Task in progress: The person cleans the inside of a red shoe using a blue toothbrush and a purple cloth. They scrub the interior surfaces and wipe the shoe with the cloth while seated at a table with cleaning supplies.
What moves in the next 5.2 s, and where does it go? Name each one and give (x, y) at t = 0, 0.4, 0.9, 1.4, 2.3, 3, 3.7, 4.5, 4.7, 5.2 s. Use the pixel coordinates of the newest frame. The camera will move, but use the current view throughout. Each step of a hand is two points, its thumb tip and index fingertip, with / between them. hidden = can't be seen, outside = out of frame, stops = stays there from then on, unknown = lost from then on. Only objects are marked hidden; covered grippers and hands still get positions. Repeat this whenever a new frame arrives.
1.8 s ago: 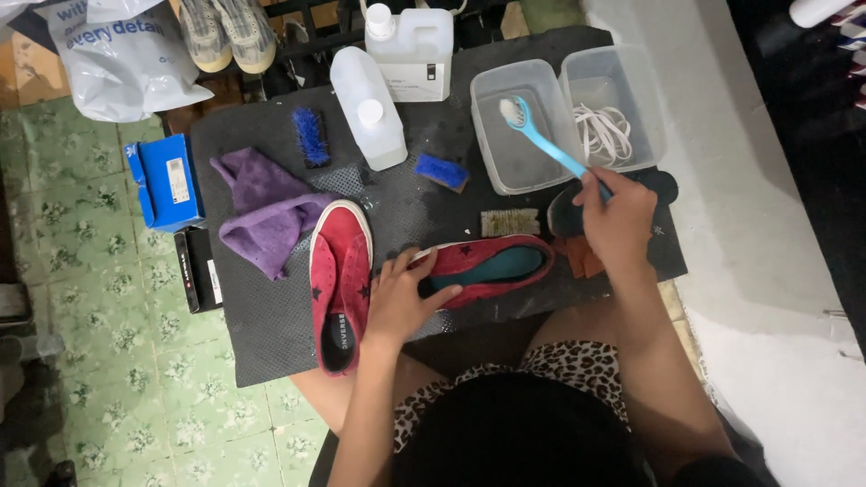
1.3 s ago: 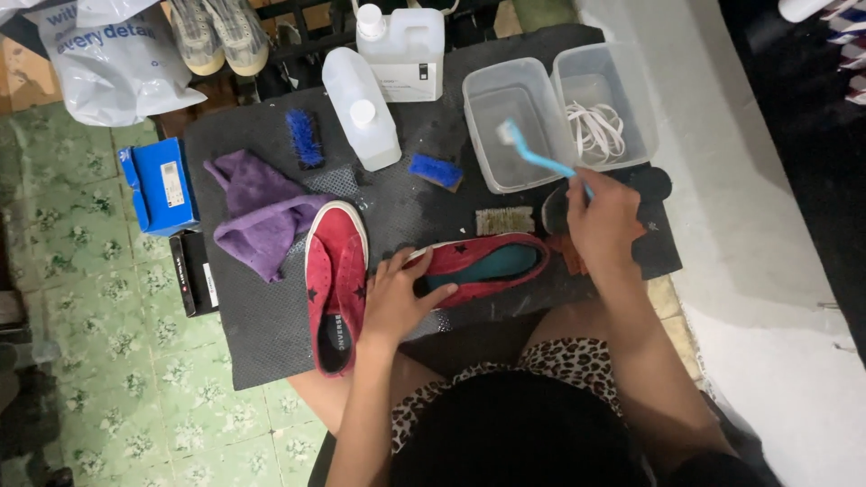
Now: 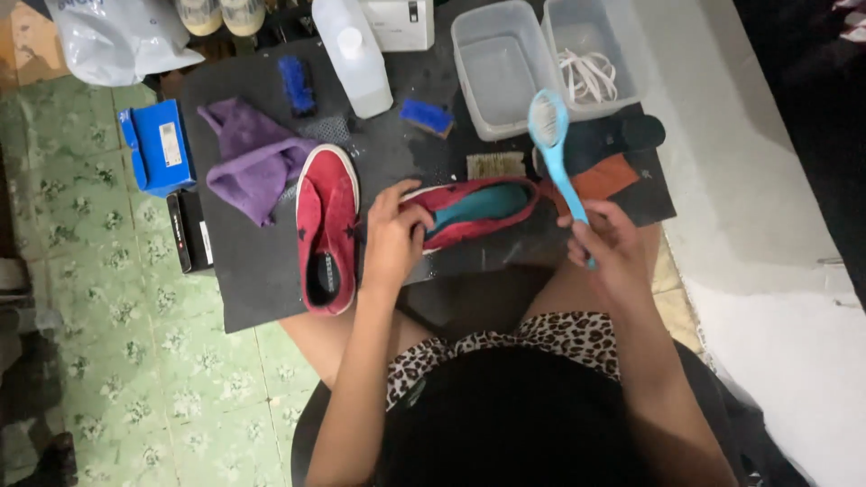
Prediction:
light blue long-handled brush: (562, 176) (549, 230) (470, 218) (499, 206) (490, 193) (483, 244) (470, 221) (481, 213) (427, 202) (481, 217)
red sneaker with teal interior: (463, 212) (457, 211) (458, 214) (458, 213) (432, 220) (443, 192) (444, 205) (442, 210) (437, 209) (444, 212)
left hand: (421, 228)/(427, 227) (435, 236)/(435, 199) (436, 243)/(433, 199) (437, 242)/(433, 196) (446, 261)/(421, 240) (462, 255)/(469, 235) (375, 182)/(378, 168) (398, 217)/(395, 172) (398, 218)/(395, 172) (395, 201)/(402, 180)
right hand: (573, 224)/(576, 206) (576, 255)/(576, 242) (483, 223)/(484, 224) (517, 218)/(514, 221) (491, 204)/(485, 198) (526, 288)/(506, 255) (502, 257)/(486, 244) (518, 227)/(500, 222) (450, 218)/(439, 209) (502, 214)/(490, 224)

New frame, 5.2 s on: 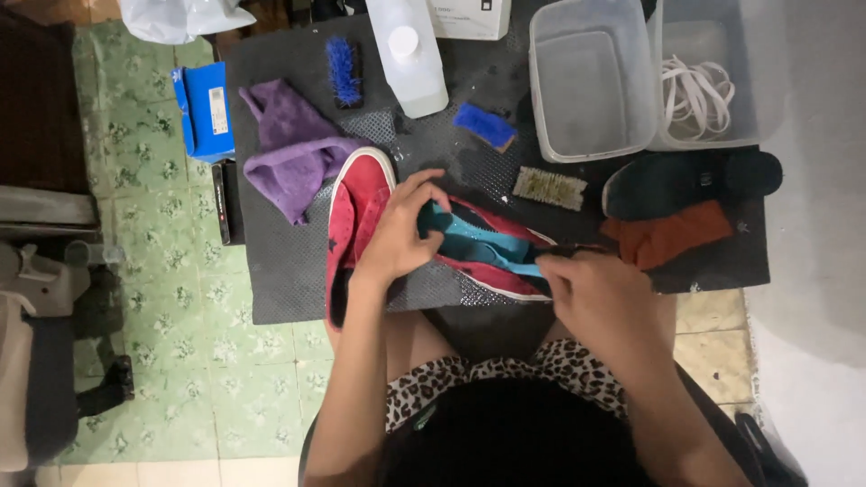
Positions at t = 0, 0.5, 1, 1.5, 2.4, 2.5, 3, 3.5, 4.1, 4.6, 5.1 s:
light blue long-handled brush: (528, 269) (476, 261) (571, 271) (503, 265) (473, 284) (487, 288) (507, 287) (485, 278) (505, 275) (526, 267) (503, 279)
left hand: (434, 233)/(444, 212) (427, 232)/(438, 244) (432, 262)/(447, 226) (442, 283)/(446, 234) (444, 281)/(450, 234) (443, 283)/(451, 235) (439, 285)/(448, 235) (443, 287)/(453, 233) (443, 274)/(457, 229) (439, 268)/(445, 238) (438, 291)/(450, 242)
right hand: (554, 272)/(537, 277) (489, 273)/(486, 261) (613, 281)/(615, 264) (533, 268)/(528, 269) (479, 305)/(485, 292) (488, 308)/(491, 294) (536, 305)/(530, 298) (494, 285)/(487, 277) (531, 284)/(521, 279) (562, 282)/(566, 263) (535, 300)/(519, 282)

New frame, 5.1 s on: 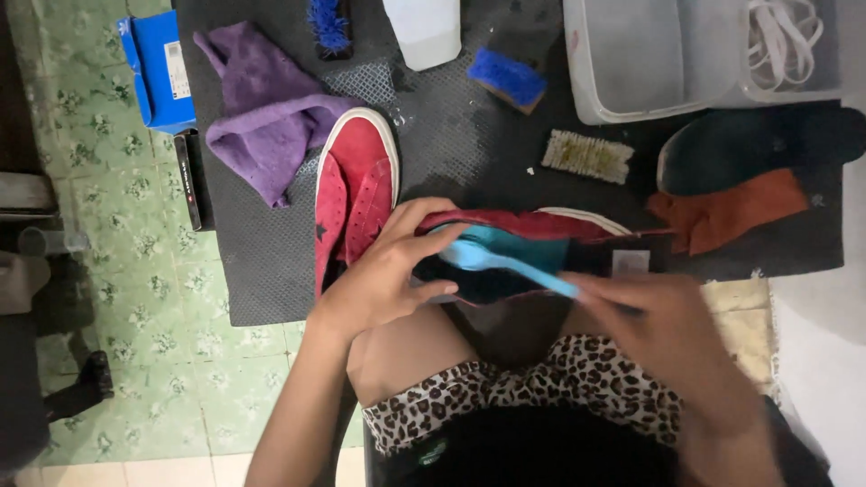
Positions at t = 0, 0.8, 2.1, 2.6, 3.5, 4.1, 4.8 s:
light blue long-handled brush: (539, 276) (500, 283) (603, 267) (561, 265) (501, 274) (609, 258) (509, 266)
right hand: (581, 303)/(558, 279) (515, 298)/(508, 288) (643, 287)/(628, 280) (583, 286)/(578, 287) (515, 286)/(507, 277) (641, 267)/(638, 252) (537, 282)/(527, 269)

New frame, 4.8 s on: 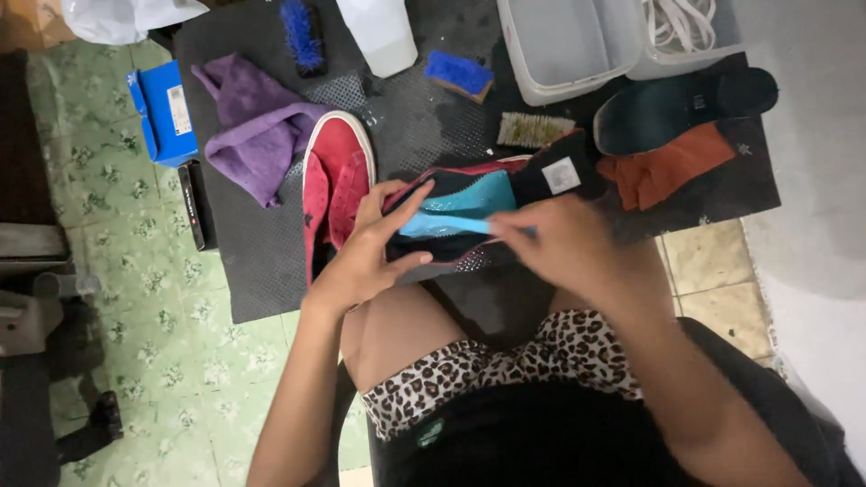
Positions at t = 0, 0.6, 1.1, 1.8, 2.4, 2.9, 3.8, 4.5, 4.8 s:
light blue long-handled brush: (474, 226) (459, 238) (598, 224) (548, 250) (528, 270) (480, 236) (498, 254) (489, 255) (494, 229)
red sneaker with teal interior: (467, 210) (462, 211) (471, 205) (411, 247) (465, 210) (464, 211) (463, 210) (464, 208) (453, 212)
left hand: (433, 261)/(433, 184) (431, 260)/(431, 185) (432, 238)/(436, 199) (394, 282)/(373, 232) (516, 295)/(437, 223) (455, 246)/(410, 213) (470, 267)/(434, 163) (469, 269)/(438, 164) (478, 263)/(449, 161)
right hand: (499, 235)/(491, 228) (484, 245)/(481, 239) (641, 251)/(639, 237) (631, 301)/(598, 283) (558, 315)/(548, 276) (504, 276)/(496, 251) (528, 307)/(522, 270) (535, 308)/(510, 269) (525, 267)/(520, 238)

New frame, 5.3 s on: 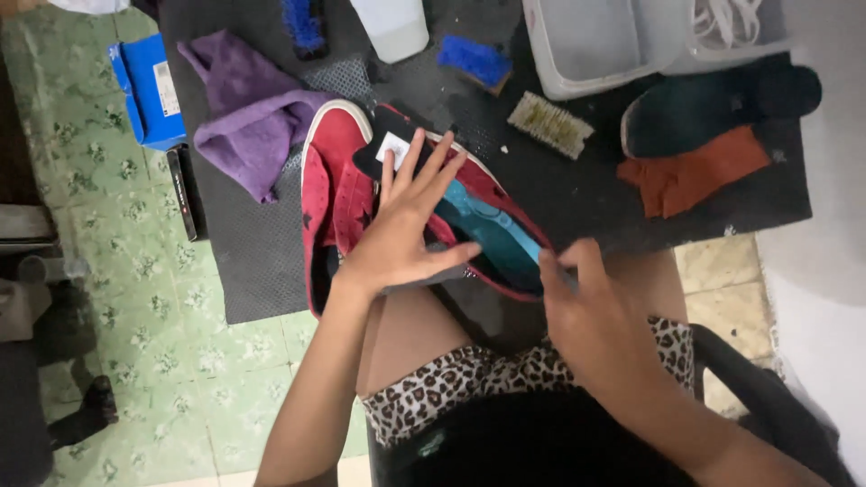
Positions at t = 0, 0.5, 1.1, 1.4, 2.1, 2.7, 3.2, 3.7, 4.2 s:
light blue long-handled brush: (518, 235) (485, 228) (482, 175) (495, 150) (494, 148) (510, 168) (558, 195) (654, 195) (554, 194)
red sneaker with teal interior: (474, 218) (466, 205) (455, 149) (472, 138) (478, 137) (470, 147) (483, 144) (486, 150) (499, 164)
left hand: (483, 248)/(467, 152) (463, 253)/(468, 186) (430, 184)/(441, 138) (444, 155)/(450, 114) (447, 173)/(460, 117) (447, 179)/(457, 122) (444, 169)/(456, 129) (500, 203)/(495, 190) (464, 172)/(498, 131)
right hand: (558, 284)/(545, 256) (497, 256)/(493, 231) (513, 195)/(499, 178) (535, 184)/(518, 147) (525, 195)/(501, 157) (549, 203)/(522, 177) (610, 231)/(576, 219) (682, 235)/(682, 205) (577, 224)/(568, 206)

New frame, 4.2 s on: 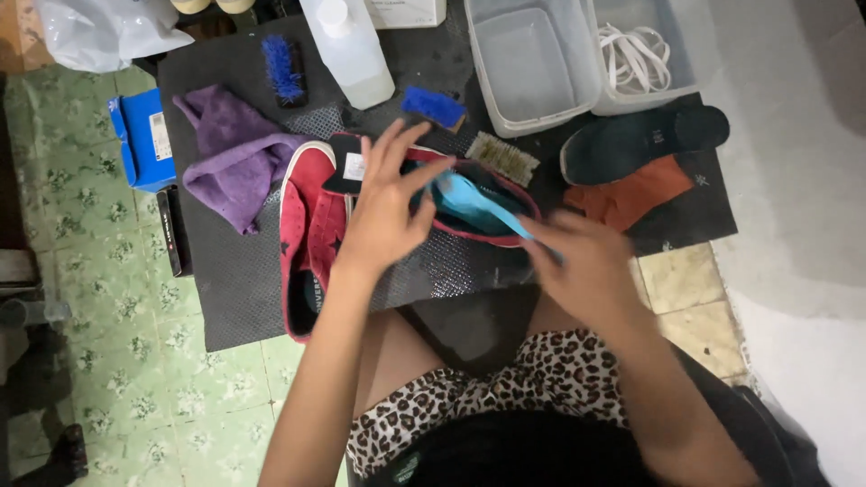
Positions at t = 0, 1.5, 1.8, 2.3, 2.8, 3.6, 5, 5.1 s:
light blue long-handled brush: (503, 216) (515, 224) (514, 222) (542, 236) (492, 204) (461, 214) (423, 198) (423, 188)
red sneaker with teal interior: (457, 193) (459, 196) (458, 193) (443, 193) (432, 187) (434, 185) (444, 192) (444, 191)
left hand: (427, 202)/(454, 165) (468, 231)/(458, 224) (457, 222)/(460, 230) (423, 239)/(426, 229) (419, 226)/(423, 219) (425, 220)/(426, 213) (360, 189)/(366, 185) (361, 191)/(367, 189)
right hand: (525, 242)/(516, 227) (540, 239)/(535, 234) (536, 240)/(531, 229) (590, 267)/(571, 238) (532, 213)/(513, 205) (485, 236)/(473, 226) (459, 229)/(448, 206) (463, 211)/(451, 198)

